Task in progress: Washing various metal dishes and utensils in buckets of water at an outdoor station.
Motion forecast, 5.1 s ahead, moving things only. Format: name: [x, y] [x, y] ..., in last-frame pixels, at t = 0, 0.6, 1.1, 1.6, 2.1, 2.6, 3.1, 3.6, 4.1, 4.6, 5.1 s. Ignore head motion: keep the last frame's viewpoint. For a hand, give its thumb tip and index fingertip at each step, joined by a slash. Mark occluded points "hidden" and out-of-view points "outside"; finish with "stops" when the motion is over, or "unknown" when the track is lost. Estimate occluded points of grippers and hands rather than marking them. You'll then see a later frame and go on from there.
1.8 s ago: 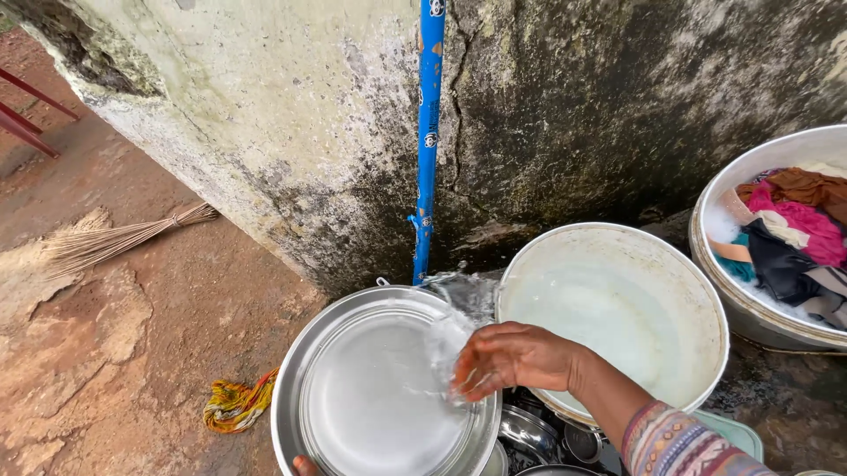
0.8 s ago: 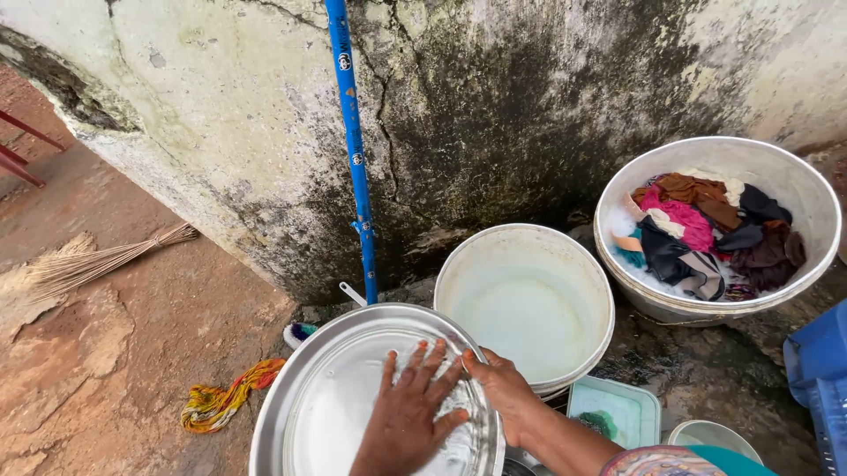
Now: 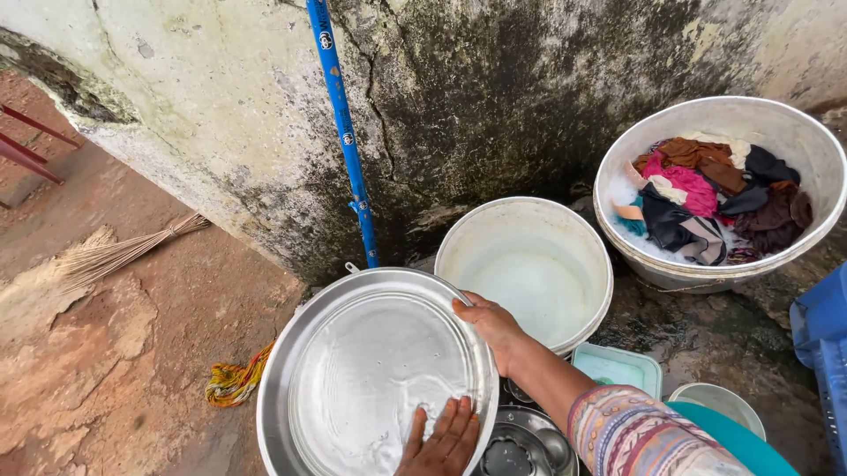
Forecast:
large round steel plate: [379, 383] [361, 391] [370, 361] [359, 387] [359, 394] [376, 362] [354, 374] [352, 382] [348, 397] [379, 363] [383, 362]
left hand: [466, 450]/[470, 409] [362, 374]/[338, 327] [476, 421]/[448, 367] [454, 452]/[457, 399] [437, 378]/[427, 326] [364, 386]/[307, 369] [465, 425]/[452, 372] [465, 415]/[460, 367] [434, 399]/[428, 340] [370, 396]/[315, 367] [477, 428]/[478, 381]
right hand: [453, 304]/[439, 297] [439, 327]/[425, 327] [456, 317]/[447, 314] [442, 318]/[435, 312] [442, 324]/[428, 325] [455, 303]/[447, 301] [452, 310]/[441, 305] [438, 330]/[437, 317] [436, 330]/[424, 332] [464, 301]/[454, 300] [463, 288]/[452, 288]

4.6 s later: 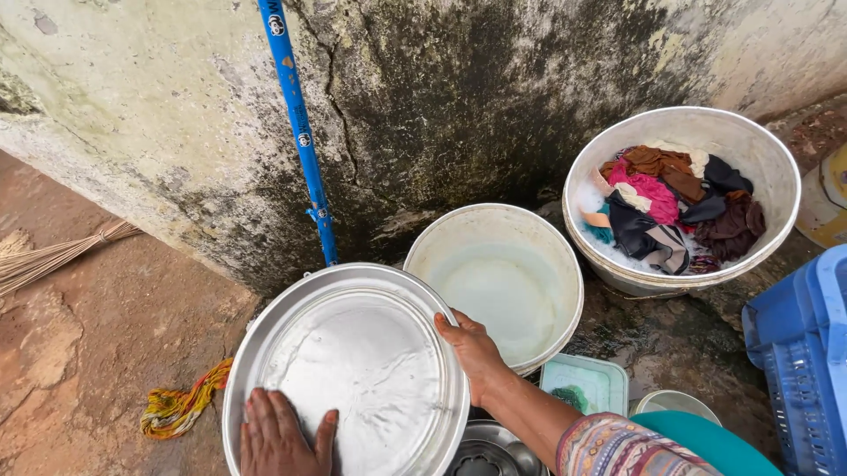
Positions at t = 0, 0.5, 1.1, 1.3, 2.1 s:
large round steel plate: [347, 381] [352, 381] [330, 419] [336, 406] [336, 377]
left hand: [338, 415]/[276, 388] [452, 444]/[452, 395] [417, 376]/[404, 319] [347, 360]/[323, 311] [457, 414]/[451, 355]
right hand: [437, 313]/[426, 310] [435, 299]/[424, 298] [426, 328]/[410, 323] [429, 323]/[419, 318] [431, 310]/[422, 301]

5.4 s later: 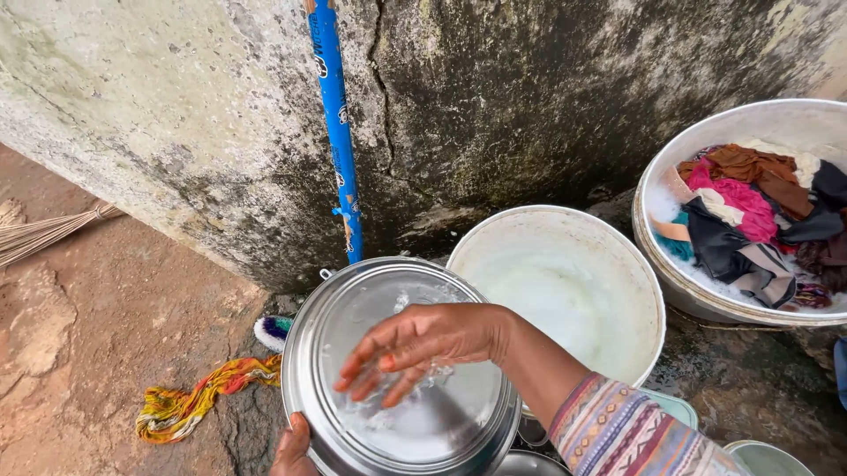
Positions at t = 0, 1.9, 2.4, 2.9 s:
large round steel plate: [401, 372] hidden [402, 368] [461, 381]
right hand: [397, 336]/[369, 356] [516, 296]/[505, 308] outside/[393, 468] [394, 370]/[404, 303]

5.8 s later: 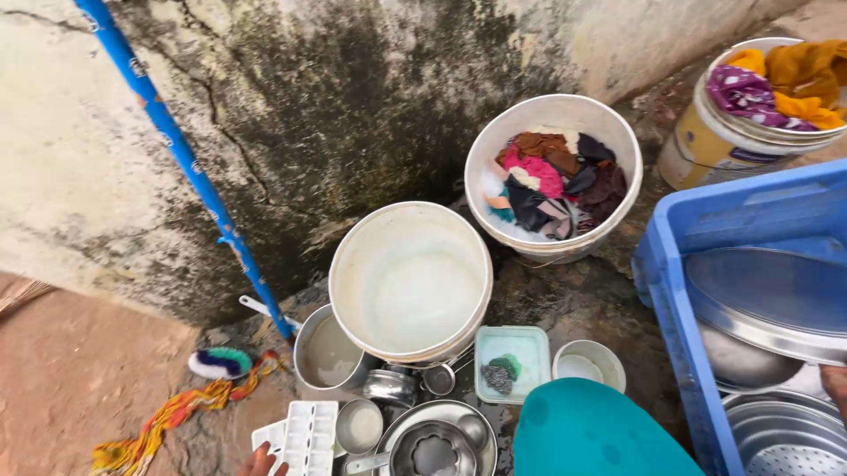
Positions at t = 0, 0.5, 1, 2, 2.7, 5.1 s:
small plain steel bowl: [359, 426] [359, 426] [359, 426] [315, 377] [297, 363] [369, 474]

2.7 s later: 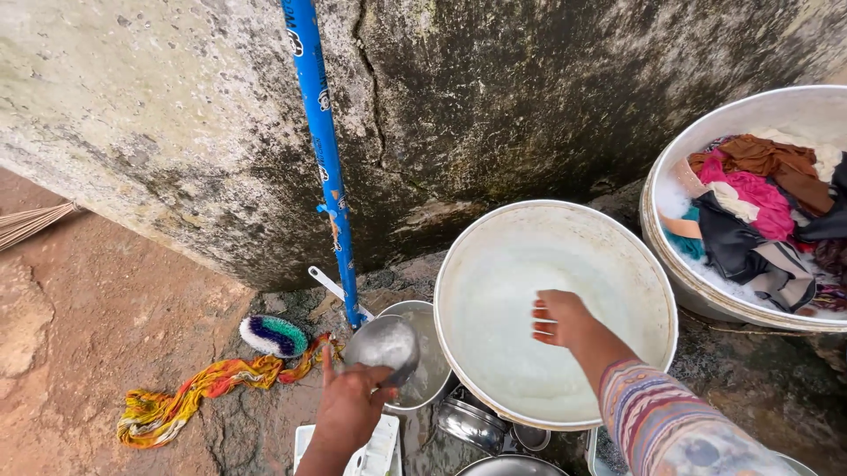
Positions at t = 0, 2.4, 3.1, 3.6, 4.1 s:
small plain steel bowl: [383, 350] outside outside outside [508, 312]
left hand: [382, 386]/[397, 367] outside [381, 455]/[404, 451] [385, 452]/[404, 454] [312, 471]/[297, 453]
right hand: [521, 291]/[520, 303] outside [483, 410]/[468, 427] [425, 460]/[420, 443] [520, 287]/[522, 305]

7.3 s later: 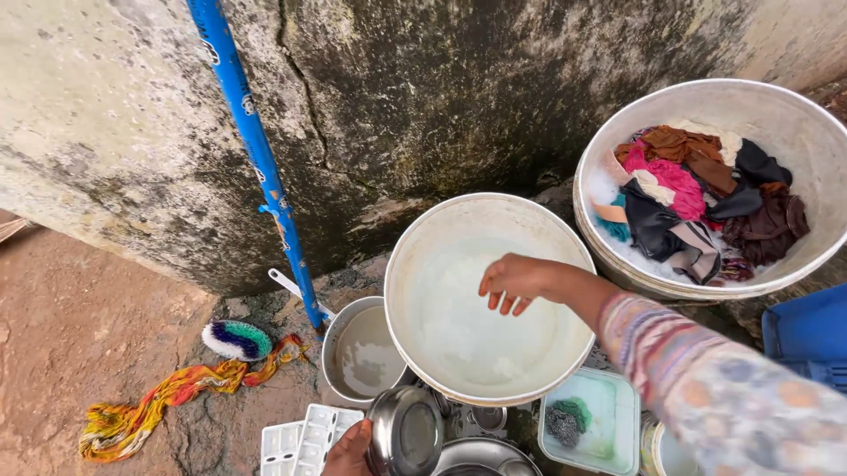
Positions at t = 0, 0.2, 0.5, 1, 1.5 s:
round ridged steel container: hidden [358, 424] [340, 388] [330, 369] [340, 371]
right hand: [501, 276]/[498, 282] [511, 292]/[512, 307] [349, 329]/[344, 353] [442, 296]/[435, 309] [497, 294]/[501, 302]

